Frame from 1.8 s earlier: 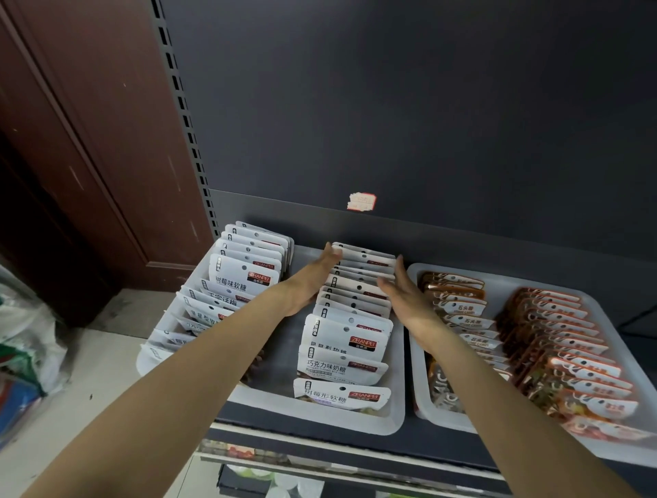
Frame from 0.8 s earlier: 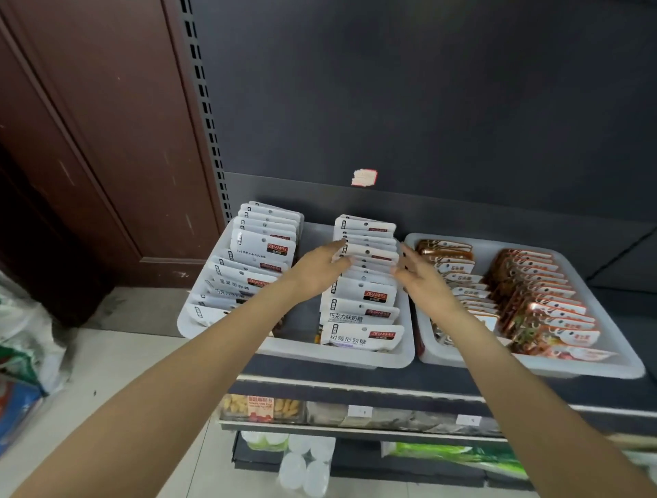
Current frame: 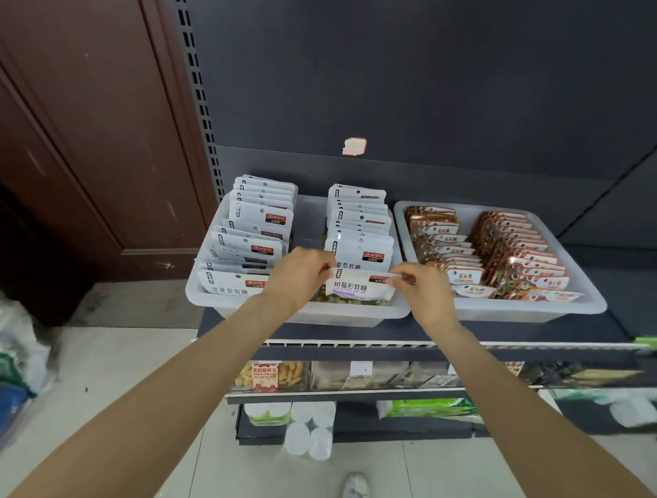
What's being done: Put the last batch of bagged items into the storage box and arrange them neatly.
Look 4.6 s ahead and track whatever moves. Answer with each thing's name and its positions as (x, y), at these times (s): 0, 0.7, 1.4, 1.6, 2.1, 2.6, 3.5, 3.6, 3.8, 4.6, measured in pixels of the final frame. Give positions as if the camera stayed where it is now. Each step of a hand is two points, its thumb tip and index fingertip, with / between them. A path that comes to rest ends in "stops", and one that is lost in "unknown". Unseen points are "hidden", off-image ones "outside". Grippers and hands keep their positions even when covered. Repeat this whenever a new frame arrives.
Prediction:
white candy pouch with purple label: hidden hidden hidden hidden hidden hidden (364, 242) (364, 243) (368, 246) (387, 256)
left hand: (330, 267)/(333, 267) (330, 290)/(327, 288) (331, 285)/(328, 286) (335, 277)/(337, 273) (345, 284)/(342, 249) (361, 283)/(355, 244) (376, 256)/(360, 247) (378, 258)/(360, 252) (373, 269)/(355, 262) (397, 253)/(372, 233)
right hand: (389, 278)/(387, 272) (394, 280)/(383, 268) (396, 274)/(389, 270) (393, 271)/(389, 268) (400, 262)/(394, 240) (399, 248)/(390, 226) (391, 234)/(381, 217) (387, 233)/(379, 221) (384, 235)/(379, 232) (392, 244)/(376, 239)

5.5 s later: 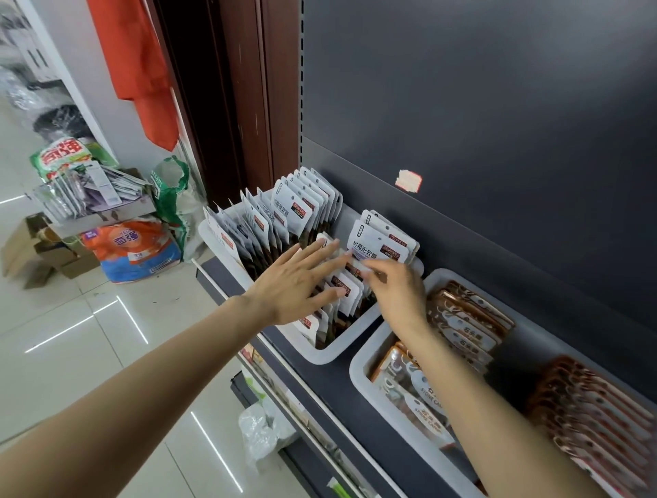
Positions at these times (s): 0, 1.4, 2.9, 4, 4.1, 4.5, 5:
left hand: (345, 288)/(354, 248) (368, 274)/(372, 231) (361, 284)/(360, 258) (364, 279)/(369, 244) (367, 279)/(370, 242) (371, 265)/(373, 236) (362, 271)/(365, 241)
right hand: (364, 268)/(358, 256) (402, 260)/(401, 226) (371, 259)/(380, 239) (389, 254)/(384, 241) (385, 257)/(384, 236) (393, 255)/(397, 259) (384, 257)/(384, 250)

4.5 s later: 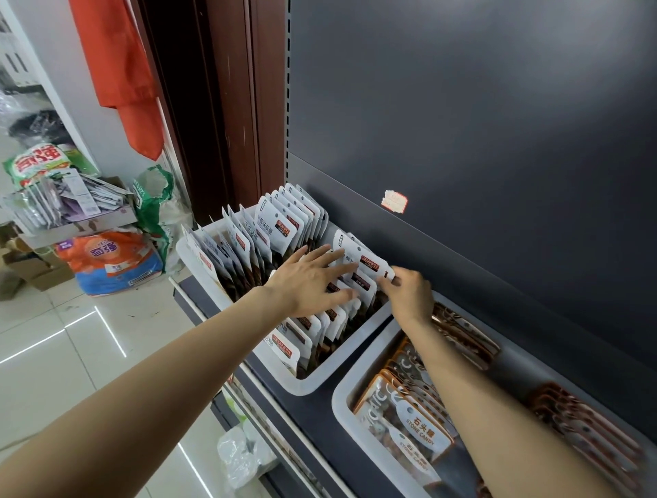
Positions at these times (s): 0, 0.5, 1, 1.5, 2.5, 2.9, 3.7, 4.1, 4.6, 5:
left hand: (356, 288)/(359, 257) (346, 296)/(350, 263) (357, 287)/(361, 254) (360, 274)/(368, 246) (325, 235)/(334, 226) (343, 238)/(352, 232) (330, 246)/(351, 227) (247, 244)/(271, 225) (209, 262)/(250, 231) (206, 265)/(245, 227)
right hand: (379, 276)/(383, 280) (370, 278)/(370, 271) (381, 274)/(376, 262) (393, 277)/(384, 258) (363, 290)/(378, 271) (370, 284)/(386, 271) (355, 267)/(382, 255) (283, 269)/(323, 251) (240, 285)/(285, 266) (242, 306)/(277, 269)

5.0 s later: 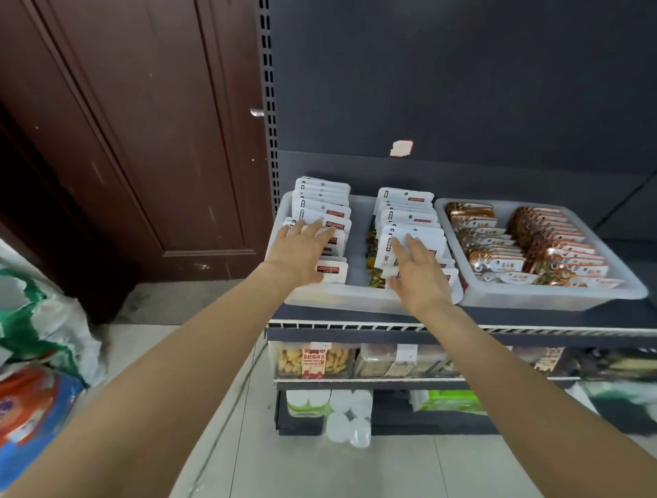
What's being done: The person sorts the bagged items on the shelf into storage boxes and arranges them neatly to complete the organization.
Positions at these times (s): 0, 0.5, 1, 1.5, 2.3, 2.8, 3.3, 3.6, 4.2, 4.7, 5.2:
left hand: (324, 273)/(333, 223) (302, 280)/(269, 230) (286, 250)/(274, 227) (303, 196)/(294, 184) (305, 199)/(298, 181) (273, 243)/(277, 231) (300, 240)/(307, 237) (305, 246)/(293, 223) (312, 224)/(316, 208) (300, 217)/(301, 210) (304, 238)/(304, 234)
right hand: (392, 274)/(396, 232) (373, 288)/(367, 246) (369, 270)/(368, 228) (324, 208)/(342, 189) (323, 199)/(347, 180) (335, 234)/(345, 218) (319, 254)/(331, 234) (320, 255)/(331, 229) (317, 247)/(335, 213) (316, 236)/(326, 209) (324, 254)/(334, 235)

